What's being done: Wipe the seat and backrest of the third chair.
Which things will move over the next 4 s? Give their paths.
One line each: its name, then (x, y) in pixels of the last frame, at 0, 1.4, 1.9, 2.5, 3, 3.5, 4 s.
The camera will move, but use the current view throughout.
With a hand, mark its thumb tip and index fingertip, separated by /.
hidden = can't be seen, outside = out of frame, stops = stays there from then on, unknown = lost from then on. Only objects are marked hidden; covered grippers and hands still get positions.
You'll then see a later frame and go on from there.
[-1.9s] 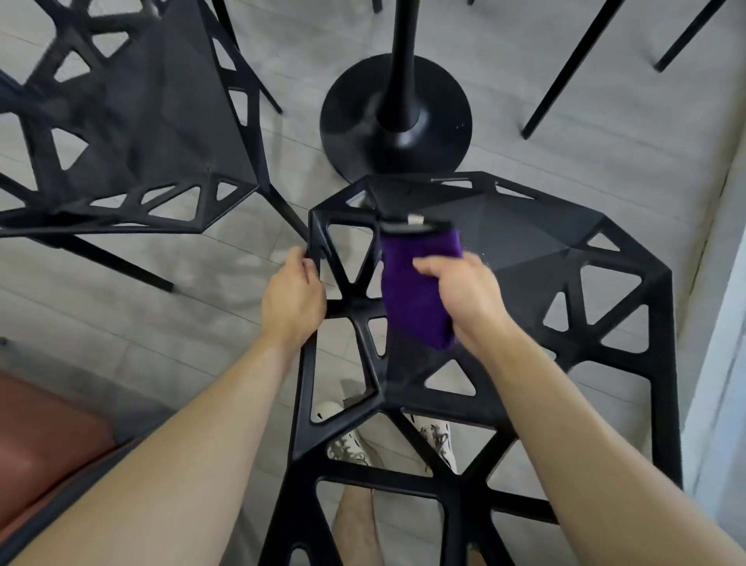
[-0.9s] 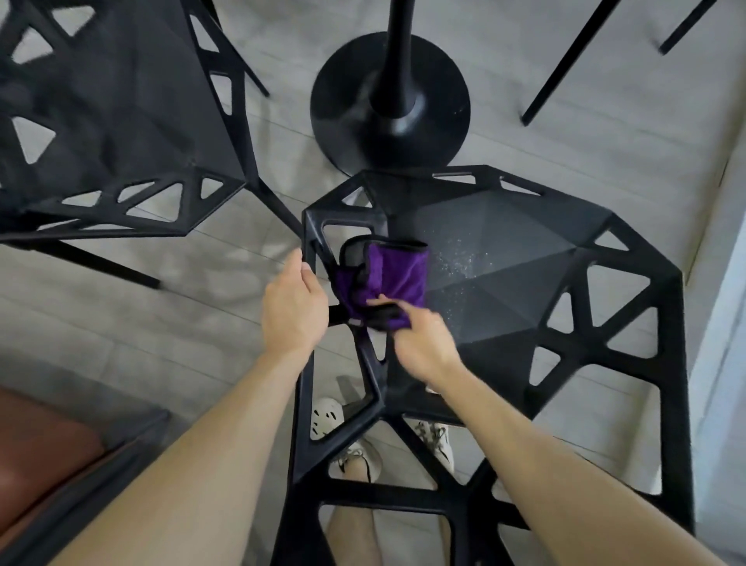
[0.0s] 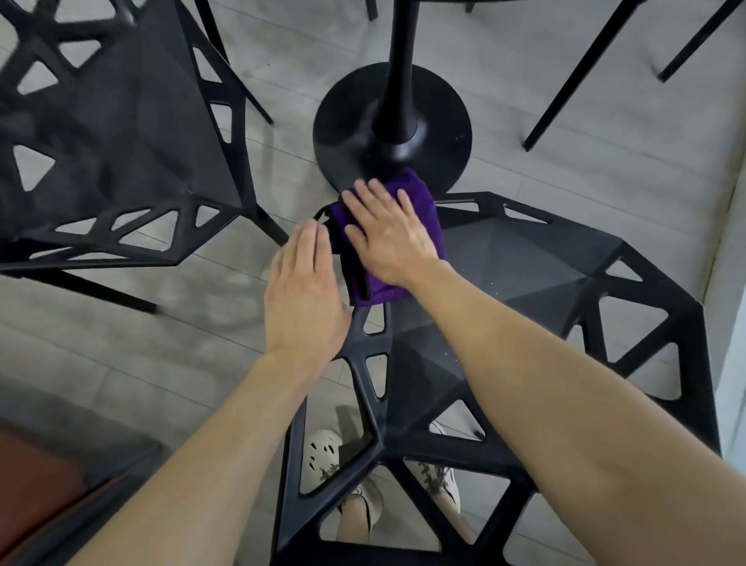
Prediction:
purple cleaning cloth: (387, 233) (563, 256) (551, 254) (493, 271) (421, 311) (419, 346) (417, 380)
left hand: (327, 294)/(315, 228) (439, 261)/(436, 207) (409, 264)/(424, 210) (386, 327)/(381, 275) (378, 364)/(364, 305) (362, 370)/(362, 313) (359, 398)/(361, 345)
right hand: (351, 224)/(354, 189) (552, 244)/(577, 215) (535, 251)/(560, 217) (483, 288)/(494, 245) (405, 339)/(409, 296) (420, 381)/(413, 332) (437, 422)/(406, 384)

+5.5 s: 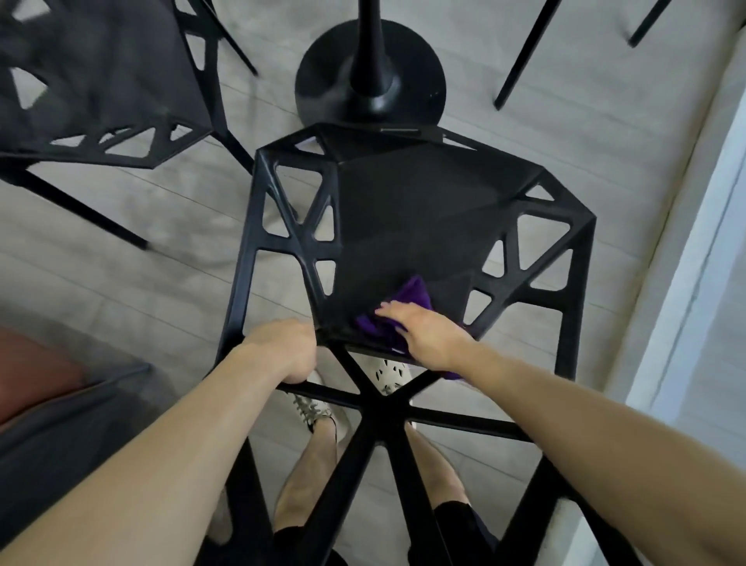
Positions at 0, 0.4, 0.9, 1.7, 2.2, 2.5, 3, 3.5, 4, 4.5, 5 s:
purple cleaning cloth: (400, 317) (374, 317) (373, 335) (389, 350) (508, 338) (567, 310) (612, 210) (481, 134) (561, 115) (541, 159) (516, 243)
left hand: (294, 353)/(301, 350) (265, 336)/(276, 303) (259, 325)/(253, 253) (249, 321)/(251, 248) (303, 325)/(303, 287) (393, 324)/(398, 285) (435, 370)/(402, 333) (422, 334)/(390, 321) (649, 263)/(599, 278) (574, 213)/(576, 226) (593, 331)/(596, 319)
right hand: (405, 326)/(382, 307) (390, 341)/(353, 323) (354, 341)/(328, 320) (376, 343)/(352, 332) (520, 320)/(495, 300) (581, 273)/(543, 245) (640, 204)/(561, 201) (523, 101)/(460, 138) (547, 104)/(516, 146) (521, 153)/(500, 187) (504, 243)/(495, 255)

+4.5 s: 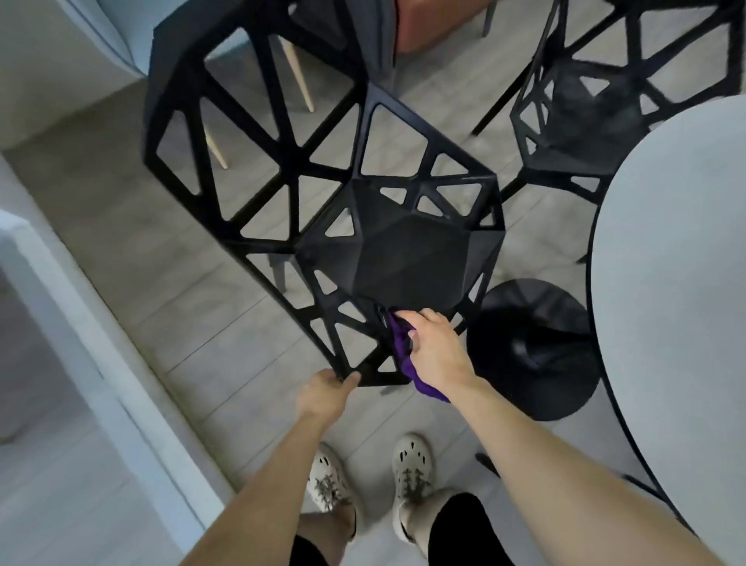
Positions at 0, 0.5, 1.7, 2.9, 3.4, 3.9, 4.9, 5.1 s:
purple cleaning cloth: (408, 352) (354, 313) (272, 227) (227, 196) (186, 170) (178, 194) (223, 281) (222, 273)
left hand: (354, 373)/(343, 382) (257, 350)/(263, 363) (205, 309)/(213, 323) (204, 310)/(215, 322) (204, 311)/(217, 320) (205, 311)/(218, 321) (205, 326)/(213, 324) (204, 320)/(211, 323)
right hand: (419, 335)/(400, 312) (358, 301)/(353, 290) (264, 237)/(271, 213) (232, 193)/(226, 168) (183, 170)/(178, 148) (161, 182)/(169, 169) (222, 293)/(221, 273) (222, 284)/(220, 265)

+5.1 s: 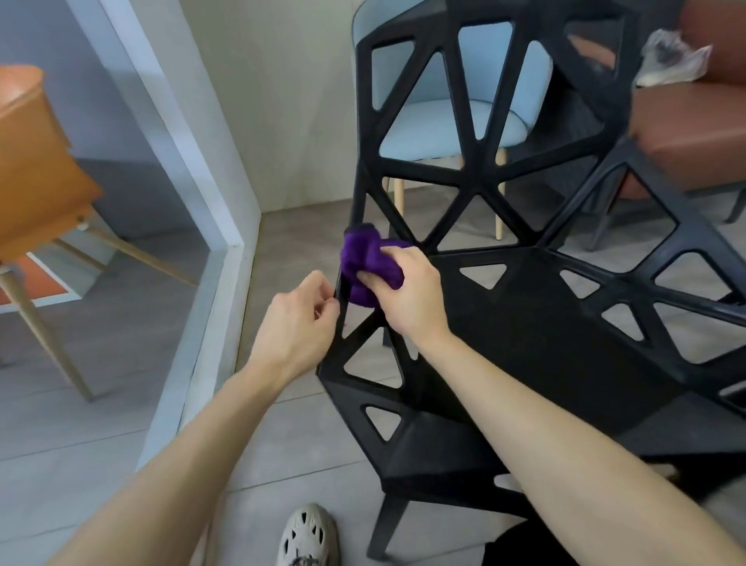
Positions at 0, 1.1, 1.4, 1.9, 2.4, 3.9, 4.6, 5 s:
purple cleaning cloth: (372, 264) (397, 304) (392, 312) (409, 234) (336, 307) (357, 325) (330, 370) (343, 384)
left hand: (325, 300)/(330, 306) (327, 297)/(331, 297) (332, 300)/(338, 299) (310, 300)/(327, 302) (264, 311)/(293, 308) (277, 338)/(332, 324) (280, 323)/(317, 321) (315, 337)/(320, 366)
right hand: (366, 274)/(374, 255) (395, 321)/(393, 293) (397, 324)/(389, 295) (403, 236)/(418, 222) (343, 320)/(337, 288) (375, 328)/(359, 299) (352, 383)/(324, 355) (322, 411)/(338, 381)

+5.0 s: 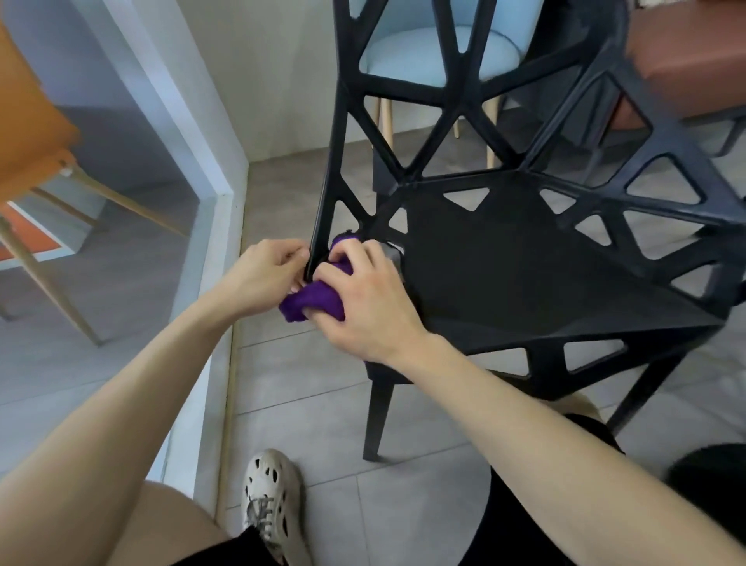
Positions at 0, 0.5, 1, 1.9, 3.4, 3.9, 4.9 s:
purple cleaning cloth: (330, 287) (336, 302) (405, 209) (328, 251) (408, 190) (481, 210) (517, 246)
left hand: (302, 249)/(309, 276) (307, 238)/(307, 268) (313, 241)/(311, 270) (284, 226)/(303, 256) (364, 218)/(364, 221) (373, 217)/(373, 209) (439, 234)/(456, 223)
right hand: (312, 310)/(325, 287) (330, 335)/(331, 304) (389, 220)/(400, 201) (328, 261)/(312, 253) (413, 195)/(422, 182) (493, 223)/(484, 197) (522, 259)/(504, 231)

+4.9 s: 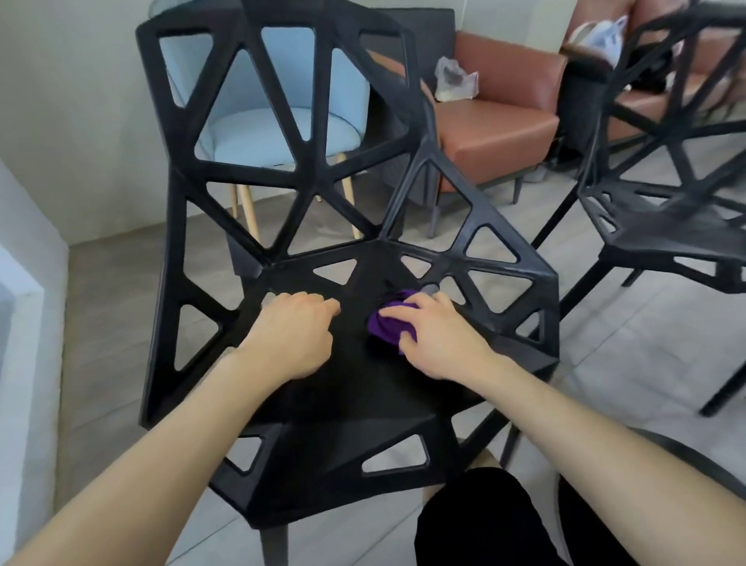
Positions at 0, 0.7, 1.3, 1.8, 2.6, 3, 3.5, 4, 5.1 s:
purple cleaning cloth: (396, 317) (383, 245) (354, 352) (316, 330) (345, 368) (297, 478) (352, 469) (456, 417) (451, 329)
left hand: (319, 321)/(334, 304) (294, 349)/(316, 327) (266, 362)/(284, 340) (260, 418)/(262, 384) (244, 480)/(232, 474) (226, 467)/(224, 460) (269, 500)/(249, 463) (371, 396)/(389, 381) (377, 359)/(402, 365)
right hand: (403, 330)/(382, 304) (378, 265)/(366, 238) (337, 364)/(336, 335) (295, 337)/(303, 309) (332, 367)/(327, 337) (268, 503)/(267, 454) (335, 488)/(331, 441) (434, 429)/(440, 387) (445, 329)/(436, 298)

